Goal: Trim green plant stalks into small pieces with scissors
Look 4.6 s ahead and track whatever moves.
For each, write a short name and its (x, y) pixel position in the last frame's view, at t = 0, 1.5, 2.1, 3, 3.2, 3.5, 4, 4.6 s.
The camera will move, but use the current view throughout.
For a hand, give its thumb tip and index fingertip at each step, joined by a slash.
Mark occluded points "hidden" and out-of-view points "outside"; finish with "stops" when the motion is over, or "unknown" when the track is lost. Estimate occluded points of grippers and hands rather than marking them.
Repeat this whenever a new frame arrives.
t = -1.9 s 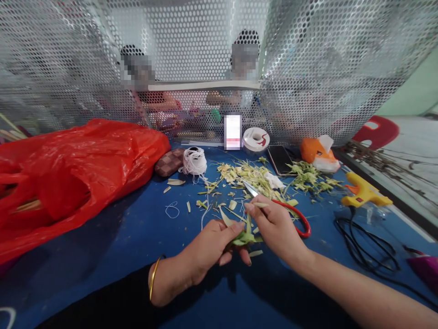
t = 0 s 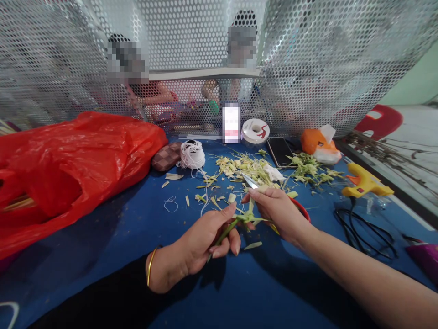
knotted green leaf strips: (245, 218) (241, 212) (245, 218) (234, 209) (239, 220) (251, 252) (257, 258) (237, 216)
left hand: (236, 202)/(252, 234) (240, 207)/(239, 208) (249, 218)/(248, 220) (235, 200)/(234, 209) (242, 213)/(243, 215) (259, 246)/(258, 248) (268, 274)/(270, 274) (247, 213)/(245, 219)
right hand: (247, 188)/(244, 202) (241, 200)/(247, 212) (241, 203)/(250, 214) (238, 218)/(250, 232) (277, 172)/(289, 195) (238, 222)/(243, 225) (241, 210)/(248, 214) (253, 192)/(249, 191)

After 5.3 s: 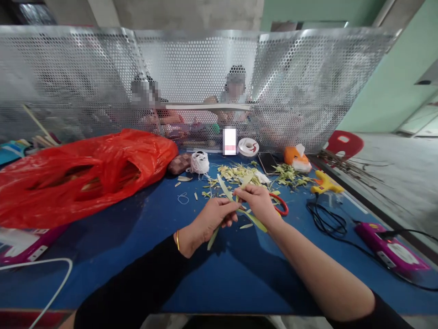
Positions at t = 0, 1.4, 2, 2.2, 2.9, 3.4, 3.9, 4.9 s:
knotted green leaf strips: (236, 205) (225, 194) (227, 197) (223, 195) (230, 202) (237, 209) (240, 215) (241, 225)
left hand: (243, 204)/(241, 212) (230, 194)/(232, 194) (232, 200)/(231, 202) (228, 196)/(227, 198) (233, 200)/(236, 205) (242, 209)/(241, 219) (246, 213)/(244, 222) (247, 226)/(238, 242)
right hand: (233, 189)/(239, 200) (239, 201)/(241, 196) (239, 203)/(241, 214) (239, 203)/(243, 215) (238, 196)/(238, 203) (237, 199)/(239, 205) (244, 192)/(244, 192) (236, 206)/(240, 211)

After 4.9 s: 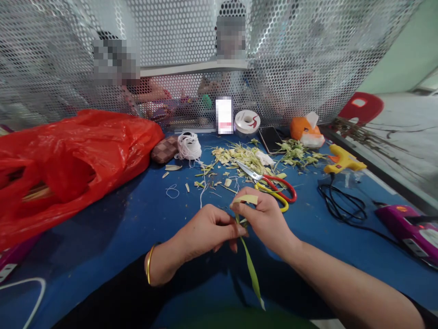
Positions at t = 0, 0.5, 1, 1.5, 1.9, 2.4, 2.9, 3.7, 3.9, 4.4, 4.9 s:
knotted green leaf strips: (240, 228) (224, 200) (224, 195) (224, 196) (230, 202) (233, 208) (220, 176) (232, 184) (232, 185) (231, 184) (233, 179)
left hand: (248, 228)/(236, 248) (229, 192)/(233, 204) (233, 196)/(225, 207) (230, 198)/(227, 204) (229, 195)/(232, 213) (240, 209)/(236, 224) (227, 180)/(228, 175) (239, 184)/(237, 185) (238, 184)/(233, 185) (239, 186)/(233, 185) (238, 179)/(239, 181)
right hand: (233, 205)/(237, 210) (242, 191)/(242, 197) (231, 207)/(248, 225) (230, 202)/(241, 222) (233, 191)/(236, 200) (233, 200)/(240, 209) (260, 181)/(257, 185) (231, 196)/(233, 206) (231, 196)/(236, 208) (230, 197)/(232, 208) (234, 190)/(237, 203)

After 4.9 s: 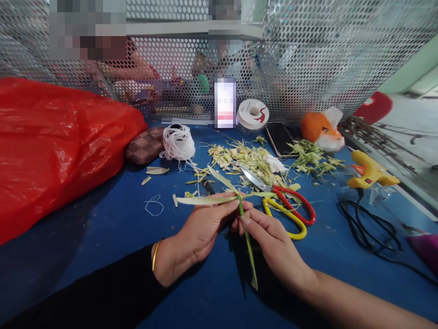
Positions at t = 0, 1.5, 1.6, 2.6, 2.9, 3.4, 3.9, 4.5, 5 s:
knotted green leaf strips: (240, 197) (239, 207) (241, 206) (252, 224) (248, 214) (247, 228) (251, 247) (251, 241) (249, 230)
left hand: (249, 202)/(248, 201) (248, 205)/(245, 211) (249, 203)/(248, 212) (257, 226)/(259, 238) (253, 212)/(246, 227) (256, 234)/(245, 255) (268, 249)/(258, 266) (256, 244)/(244, 265) (258, 229)/(259, 245)
right hand: (241, 215)/(244, 234) (250, 222)/(252, 239) (250, 217)/(251, 232) (254, 211)/(258, 222) (253, 208)/(255, 218) (244, 223)/(237, 228) (251, 242)/(253, 234) (246, 218)/(258, 228) (255, 200)/(257, 212)

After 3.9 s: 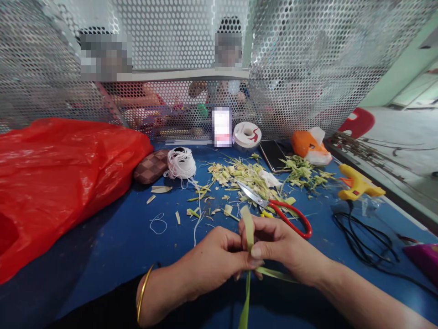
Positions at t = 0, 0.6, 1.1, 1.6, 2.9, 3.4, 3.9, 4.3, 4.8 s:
knotted green leaf strips: (250, 260) (251, 255) (248, 244) (242, 229) (242, 223) (241, 220) (247, 229) (246, 228) (242, 219)
left hand: (265, 262)/(258, 280) (256, 259)/(245, 280) (257, 243)/(259, 260) (254, 228)/(253, 243) (248, 226)/(245, 223) (245, 217)/(238, 215) (253, 231)/(245, 226) (251, 225)/(245, 222) (245, 220)/(246, 216)
right hand: (249, 255)/(251, 248) (245, 232)/(256, 242) (251, 215)/(255, 226) (249, 223)/(241, 222) (244, 245)/(257, 267) (266, 219)/(263, 220) (252, 229)/(251, 246) (254, 226)/(260, 243) (258, 211)/(256, 222)

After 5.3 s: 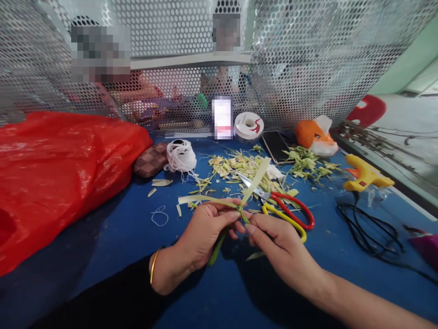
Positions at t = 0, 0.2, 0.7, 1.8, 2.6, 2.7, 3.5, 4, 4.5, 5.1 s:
knotted green leaf strips: (240, 208) (241, 211) (241, 214) (238, 208) (244, 217) (242, 216) (231, 209) (220, 194) (214, 189) (218, 191)
left hand: (245, 214)/(245, 205) (246, 215)/(247, 208) (244, 218)/(244, 210) (242, 207)/(240, 206) (251, 221)/(249, 215) (249, 218)/(246, 214) (238, 209)/(237, 207) (227, 192)/(221, 190) (220, 186)/(216, 186) (222, 190)/(221, 188)
right hand: (247, 223)/(255, 246) (246, 229)/(246, 248) (242, 237)/(241, 253) (255, 204)/(250, 209) (236, 236)/(240, 253) (234, 236)/(241, 254) (232, 246)/(247, 266) (233, 237)/(243, 254) (238, 236)/(248, 255) (232, 259)/(246, 283)

